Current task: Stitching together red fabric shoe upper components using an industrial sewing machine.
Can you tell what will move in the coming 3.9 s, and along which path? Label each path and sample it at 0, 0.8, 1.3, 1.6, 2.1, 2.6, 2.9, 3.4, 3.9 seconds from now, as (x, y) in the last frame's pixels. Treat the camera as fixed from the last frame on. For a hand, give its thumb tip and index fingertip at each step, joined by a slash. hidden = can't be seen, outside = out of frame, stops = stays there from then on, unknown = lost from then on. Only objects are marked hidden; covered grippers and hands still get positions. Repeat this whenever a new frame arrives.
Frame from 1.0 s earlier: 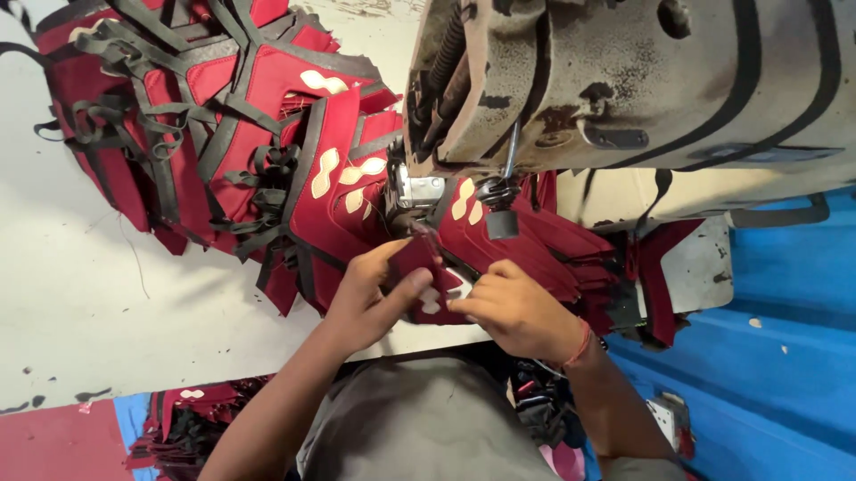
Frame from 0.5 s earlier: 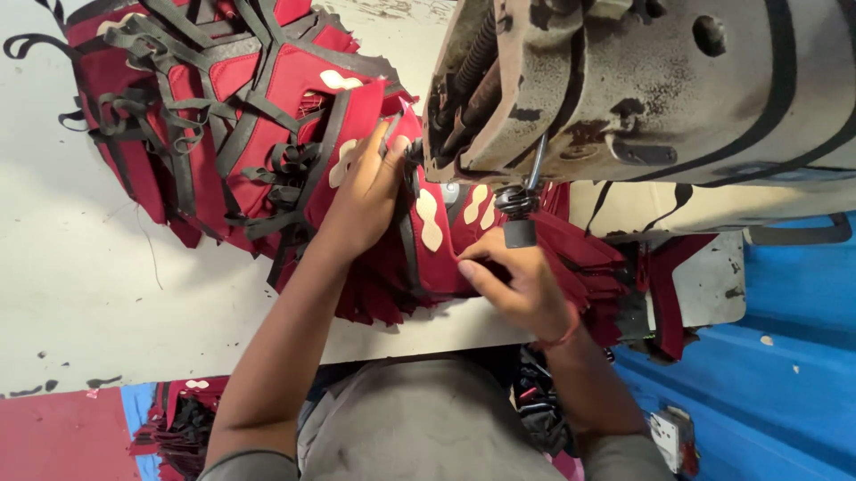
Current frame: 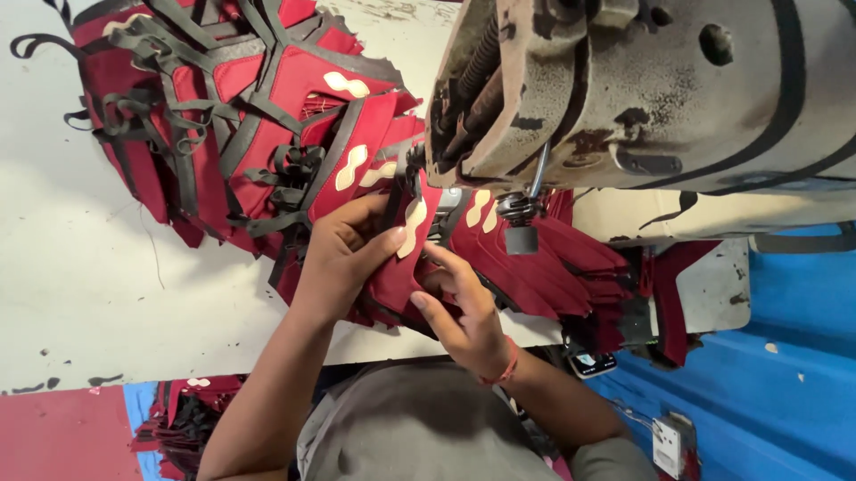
red fabric shoe upper with cream patch and grey trim: (405, 247) (398, 233) (415, 217) (418, 210) (413, 207) (410, 194) (404, 182) (400, 178) (394, 177)
left hand: (398, 233)/(408, 203) (384, 227)/(396, 203) (408, 229)/(400, 204) (412, 221)/(396, 200) (401, 200)/(404, 171) (397, 193)/(404, 168) (399, 197)/(383, 176) (398, 196)/(369, 179) (326, 150)/(352, 123)
right hand: (418, 297)/(428, 249) (417, 290)/(427, 229) (465, 251)/(439, 216) (474, 242)/(450, 225) (438, 264)/(430, 229) (446, 244)/(431, 211) (467, 217)/(439, 198) (443, 231)/(464, 193) (449, 223)/(465, 192)

